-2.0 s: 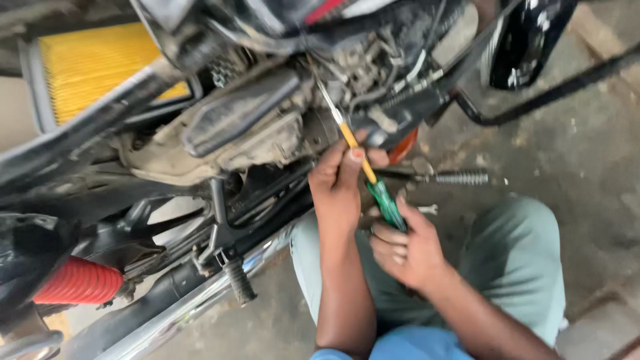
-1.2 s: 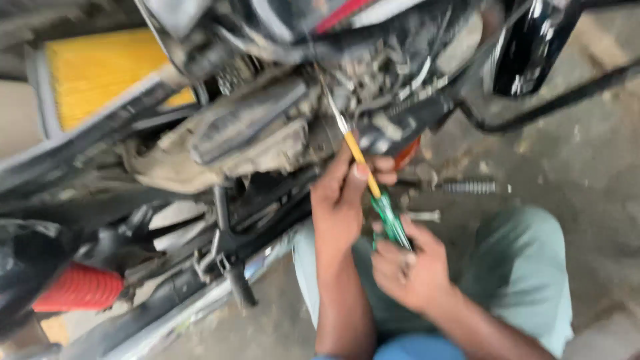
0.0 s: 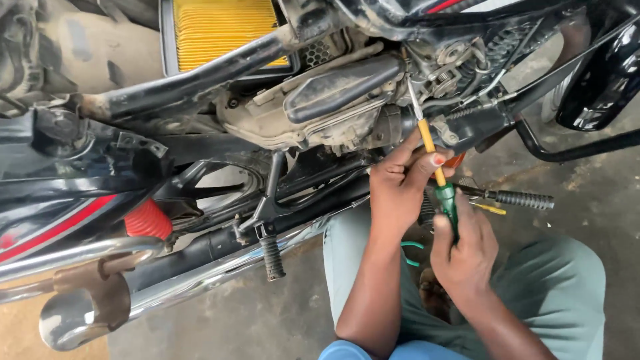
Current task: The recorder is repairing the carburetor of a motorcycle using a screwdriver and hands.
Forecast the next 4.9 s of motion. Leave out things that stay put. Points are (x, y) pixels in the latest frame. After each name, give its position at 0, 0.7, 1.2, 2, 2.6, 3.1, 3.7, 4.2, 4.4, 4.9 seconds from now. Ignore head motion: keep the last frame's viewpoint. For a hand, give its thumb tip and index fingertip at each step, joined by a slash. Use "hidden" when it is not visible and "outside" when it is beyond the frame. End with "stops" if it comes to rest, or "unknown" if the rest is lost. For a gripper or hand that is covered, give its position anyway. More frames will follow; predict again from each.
green-handled screwdriver with yellow shaft: (434, 158) (448, 156) (429, 167) (429, 154) (436, 167) (436, 172) (437, 169) (424, 182) (417, 180) (422, 177)
left hand: (436, 155)/(426, 125) (442, 153)/(439, 125) (427, 157)/(427, 133) (423, 143)/(416, 121) (425, 155)/(426, 126) (429, 158)/(423, 128) (438, 162)/(428, 129) (422, 168)/(417, 141) (423, 166)/(420, 135) (421, 168)/(407, 136)
right hand: (436, 219)/(437, 200) (442, 221)/(456, 194) (458, 203)/(427, 206) (454, 215)/(434, 218) (445, 231)/(448, 209) (486, 226)/(467, 231) (421, 230)/(435, 205) (429, 245)/(453, 216) (442, 247)/(436, 237) (460, 218)/(430, 223)

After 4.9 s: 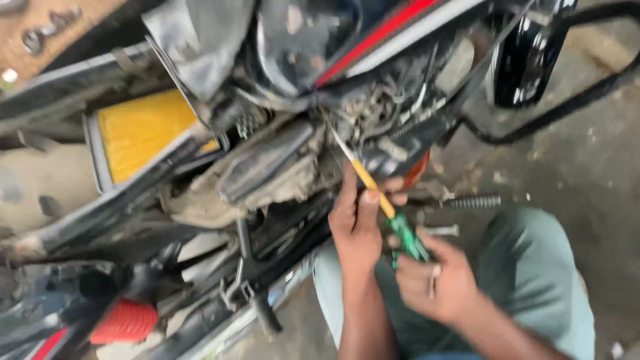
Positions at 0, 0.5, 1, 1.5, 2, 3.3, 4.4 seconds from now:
green-handled screwdriver with yellow shaft: (376, 192) (385, 179) (505, 212) (534, 197) (405, 235) (325, 164) (470, 184)
left hand: (370, 186)/(352, 156) (381, 183)/(354, 153) (348, 146)/(316, 129) (326, 122)/(293, 122) (395, 213)/(396, 200) (331, 148)/(311, 128) (327, 151)/(307, 132)
right hand: (422, 222)/(395, 234) (430, 228)/(403, 233) (550, 251)/(530, 228) (574, 238)/(546, 223) (465, 262)/(452, 227) (346, 104)/(357, 100) (498, 227)/(483, 184)

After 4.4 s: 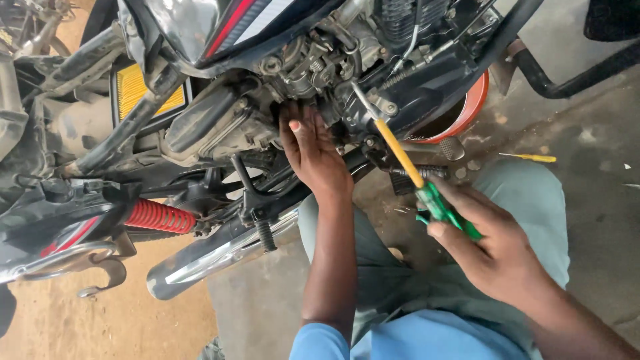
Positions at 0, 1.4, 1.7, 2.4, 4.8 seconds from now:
green-handled screwdriver with yellow shaft: (415, 177) (329, 158) (334, 153) (328, 166) (338, 159)
left hand: (293, 128)/(288, 107) (318, 130)/(323, 126) (323, 135)/(332, 130) (319, 137)/(333, 126) (326, 126)/(333, 120)
right hand: (433, 227)/(430, 180) (348, 195)/(341, 165) (342, 196)/(347, 171) (357, 217)/(322, 217) (354, 214)/(361, 185)

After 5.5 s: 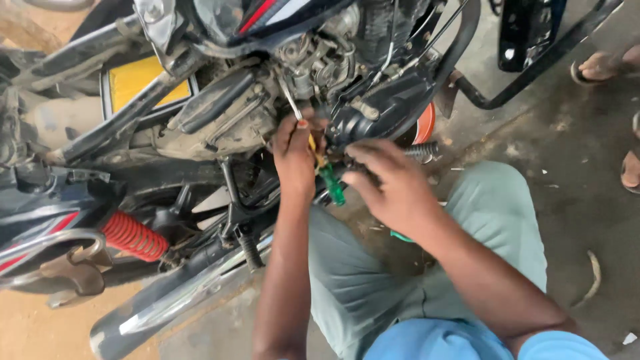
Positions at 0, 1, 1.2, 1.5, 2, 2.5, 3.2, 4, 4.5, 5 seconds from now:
green-handled screwdriver with yellow shaft: (312, 144) (308, 124) (311, 121) (316, 116) (323, 112) (320, 108) (317, 117) (320, 116) (319, 121) (326, 122)
left hand: (307, 120)/(311, 113) (299, 88)/(303, 99) (305, 84)/(306, 95) (272, 94)/(285, 96) (277, 93)/(288, 90) (276, 93)/(294, 93) (276, 96)/(299, 105) (280, 100)/(300, 113) (277, 99)/(289, 102) (284, 97)/(292, 88)
right hand: (348, 169)/(352, 139) (316, 83)/(329, 42) (319, 79)/(334, 37) (332, 74)/(336, 24) (324, 78)/(325, 14) (328, 76)/(326, 31) (327, 80)/(325, 39) (327, 86)/(309, 50) (331, 90)/(314, 66) (290, 87)/(281, 75)

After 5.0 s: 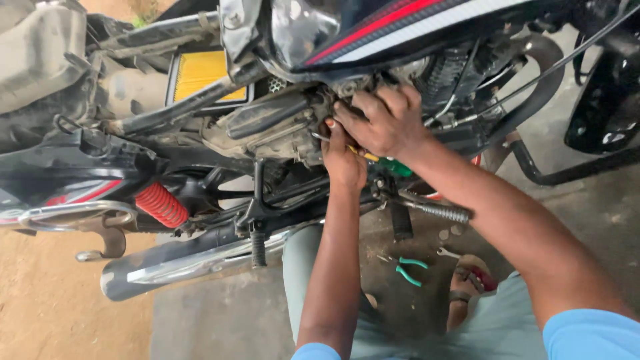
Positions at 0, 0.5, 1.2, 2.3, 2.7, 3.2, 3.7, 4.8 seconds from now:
green-handled screwdriver with yellow shaft: (364, 154) (349, 148) (347, 150) hidden hidden (348, 158) (348, 175) (365, 215)
left hand: (329, 120)/(339, 112) (329, 114)/(339, 107) (327, 117)/(337, 106) (321, 119)/(335, 112) (323, 116)/(330, 111) (322, 123)/(337, 123) (313, 135)/(322, 139) (316, 131)/(305, 105)
right hand: (340, 119)/(335, 106) (342, 125)/(330, 103) (339, 130)/(328, 105) (341, 111)/(339, 96) (330, 111)/(330, 87) (340, 119)/(329, 99) (417, 188)/(415, 170) (373, 260)/(373, 238)

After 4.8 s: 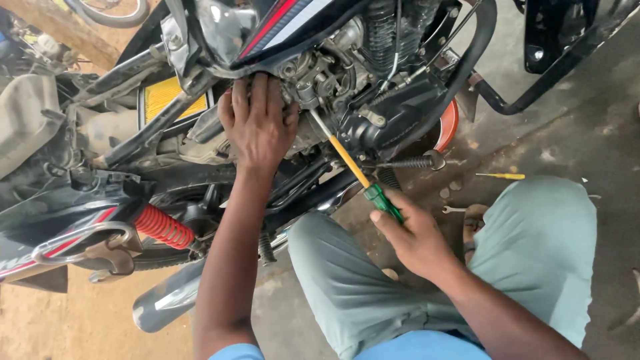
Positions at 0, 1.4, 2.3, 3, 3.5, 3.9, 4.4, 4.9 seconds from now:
green-handled screwdriver with yellow shaft: (358, 173) (329, 149) (326, 144) (331, 140) (334, 137) (327, 158) (330, 153) (324, 154)
left hand: (292, 104)/(273, 79) (282, 99)/(276, 83) (278, 99)/(266, 76) unknown
right hand: (375, 214)/(372, 195) (343, 184)/(346, 155) (345, 165)/(342, 156) outside (361, 174)/(357, 170) (354, 196)/(348, 197) (365, 188)/(368, 178) (352, 192)/(353, 190)

